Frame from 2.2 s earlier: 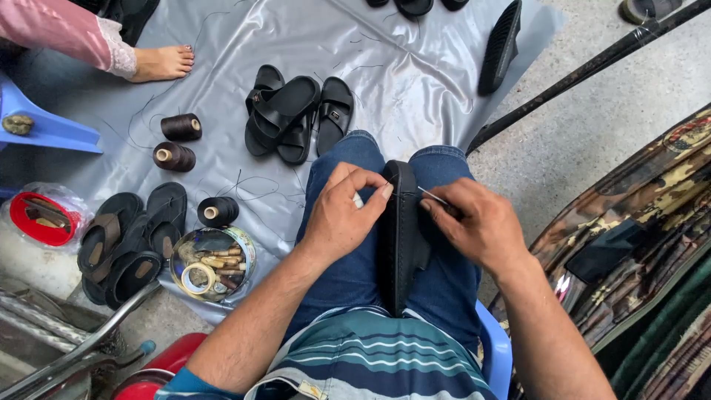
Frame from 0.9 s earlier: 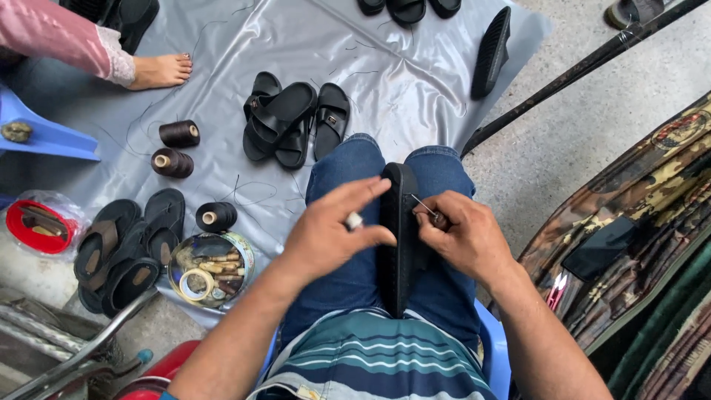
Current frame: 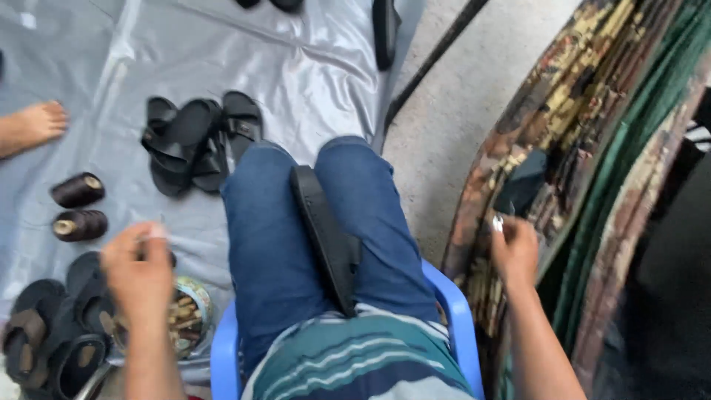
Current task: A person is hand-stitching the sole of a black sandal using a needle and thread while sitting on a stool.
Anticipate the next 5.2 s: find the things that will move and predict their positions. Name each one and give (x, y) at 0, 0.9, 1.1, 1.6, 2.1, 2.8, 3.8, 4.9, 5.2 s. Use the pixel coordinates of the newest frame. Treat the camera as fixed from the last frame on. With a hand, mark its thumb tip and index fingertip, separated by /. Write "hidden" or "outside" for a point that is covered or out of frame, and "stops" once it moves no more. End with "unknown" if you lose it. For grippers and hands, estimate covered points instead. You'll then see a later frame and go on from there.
black sandal with ridged sole: (327, 239) (325, 240) (322, 240) (324, 240) (327, 237) (331, 234) (347, 230) (364, 220) (350, 232)
stitching awl needle: hidden hidden hidden (337, 191) (338, 190) (335, 193) (393, 188) (382, 186) hidden
red thread snips: (498, 226) (403, 201) (336, 204) (325, 202) (320, 198) (316, 201) (372, 196) (440, 189) (455, 187)
left hand: (153, 231)/(150, 227) (296, 211)/(296, 205) (290, 210)/(289, 209) (292, 207)/(291, 210) (292, 205)/(291, 209) (291, 202)/(294, 205) (318, 205)/(324, 191) (368, 191)/(363, 178) (368, 169)/(346, 145)
right hand: (497, 227)/(503, 223) (405, 209)/(405, 174) (343, 207)/(326, 192) (324, 209)/(322, 186) (317, 208)/(316, 186) (317, 210)/(318, 190) (371, 207)/(364, 182) (390, 200)/(393, 184) (452, 199)/(454, 178)

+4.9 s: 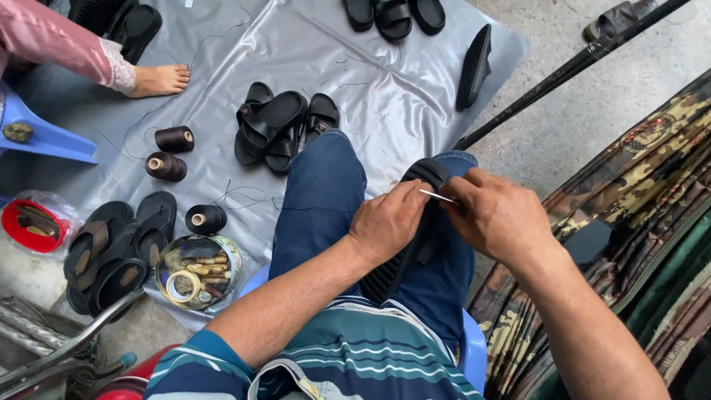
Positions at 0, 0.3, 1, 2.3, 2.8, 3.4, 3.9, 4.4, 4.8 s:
black sandal with ridged sole: (409, 233) (398, 239) (341, 208) (364, 221) (370, 208) (373, 218) stops
stitching awl needle: (442, 197) hidden hidden hidden hidden hidden (381, 265) stops
red thread snips: (499, 216) (516, 221) (511, 282) (535, 289) stops
left hand: (428, 198)/(427, 185) (434, 178)/(419, 153) (328, 241)/(320, 231) (371, 259)/(353, 218) (378, 246)/(361, 205) (359, 276)/(364, 238) (364, 277)/(367, 240) (365, 277)/(368, 241) (372, 276)/(372, 242)
right hand: (446, 211)/(453, 198) (505, 231)/(513, 212) (495, 288)/(513, 279) (369, 246)/(372, 216) (373, 233)/(378, 203) (412, 252)/(396, 234) (396, 272)/(379, 262) (402, 281)/(380, 265) (398, 276)/(383, 262)

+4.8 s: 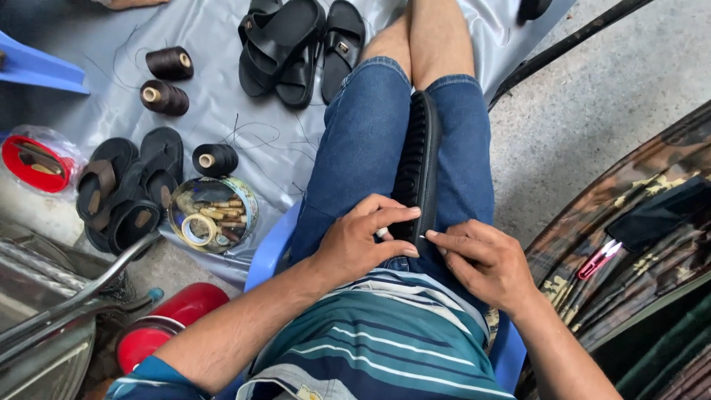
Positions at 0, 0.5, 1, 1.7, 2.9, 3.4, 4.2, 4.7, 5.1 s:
stitching awl needle: (430, 238) (426, 242) (405, 235) (424, 242) (549, 253) (465, 232) (545, 148) (484, 29) (467, 15)
strand of black thread: hidden hidden hidden (406, 280) hidden (421, 236) (442, 127) (453, 65) (436, 57)
left hand: (415, 251)/(416, 209) (402, 277)/(370, 176) (408, 310)/(383, 184) (410, 293)/(413, 281) (305, 190)/(314, 173) outside (160, 234)/(162, 179) (429, 224)/(412, 152) (411, 254)/(397, 190)
right hand: (446, 251)/(429, 235) (437, 249)/(439, 232) (401, 259)/(390, 247) (436, 225)/(434, 223) (517, 253)/(534, 267) (446, 232)/(441, 230) (518, 147)/(518, 145) (461, 46)/(470, 43) (447, 27)/(458, 27)

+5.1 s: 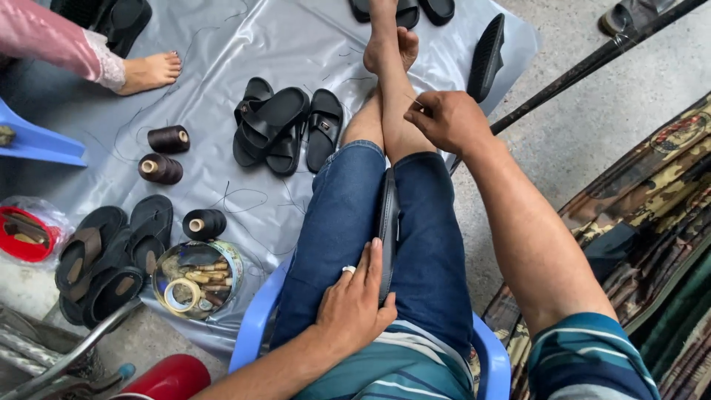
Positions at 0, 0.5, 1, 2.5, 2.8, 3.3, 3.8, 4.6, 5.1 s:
stitching awl needle: (421, 107) (419, 101) (508, 186) (423, 297) (398, 288) (397, 287) (399, 286) stops
left hand: (394, 299)/(377, 242) (394, 294)/(375, 237) (388, 311)/(380, 239) (380, 311)/(384, 257) (379, 306)/(382, 259) (380, 305)/(384, 261) (383, 303)/(386, 261) (384, 303)/(387, 262) (391, 302)/(393, 263)
right hand: (407, 115)/(416, 115) (404, 109)/(411, 109) (497, 191)/(513, 197) (422, 326)/(412, 289) (418, 300)/(397, 287) (422, 300)/(393, 285) (424, 299)/(394, 286) (426, 308)/(399, 287) (416, 295)/(402, 283)

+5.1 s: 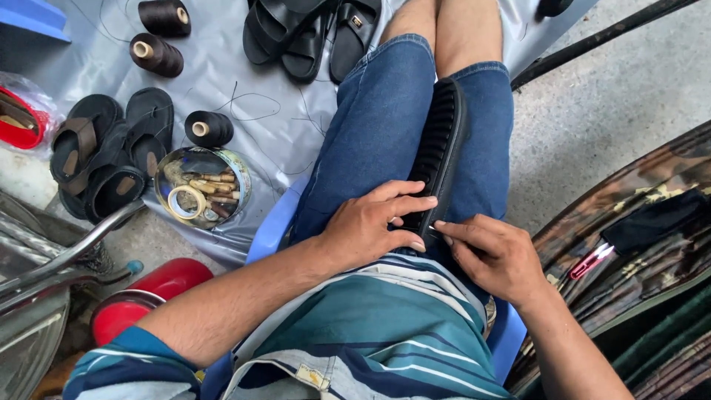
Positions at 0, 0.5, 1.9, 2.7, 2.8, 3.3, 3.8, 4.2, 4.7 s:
stitching awl needle: (439, 230) (438, 228) (491, 228) (478, 267) (470, 255) (477, 243) (457, 238) (480, 254) (464, 242)
left hand: (424, 246)/(433, 202) (396, 227)/(406, 218) (441, 249)/(450, 209) (423, 247)/(429, 215) (429, 250)/(444, 227) (429, 238)/(438, 224) (421, 245)/(426, 243) (412, 244)/(424, 244) (414, 246)/(422, 247)
right hand: (451, 241)/(438, 225) (447, 239)/(438, 226) (514, 258)/(482, 219) (453, 255)/(446, 261) (450, 250)/(447, 254) (458, 231)/(448, 230) (448, 237)/(447, 234) (460, 254)/(450, 245) (451, 253)/(452, 227)

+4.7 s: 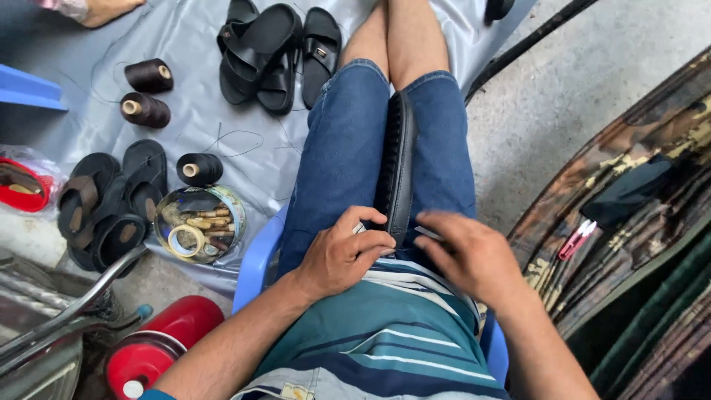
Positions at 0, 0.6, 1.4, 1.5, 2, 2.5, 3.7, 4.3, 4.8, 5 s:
stitching awl needle: (431, 234) (423, 216) (424, 219) (424, 218) (425, 227) (415, 229) (402, 223) stops
left hand: (386, 246)/(392, 245) (382, 245)/(388, 244) (355, 244)/(362, 246) (372, 285)/(366, 301) (362, 232)/(378, 215) (296, 195)/(294, 180) (385, 238)/(386, 224) (355, 238)/(366, 232) (373, 222)/(381, 201) (372, 234)/(406, 207)
right hand: (421, 247)/(418, 222) (406, 214)/(404, 210) (400, 212)/(397, 210) (401, 214)/(401, 210) (398, 220)/(396, 216) (424, 243)/(407, 224) (423, 241)/(399, 223) (411, 235)/(403, 222) (411, 234)/(395, 216) (417, 237)/(394, 218)

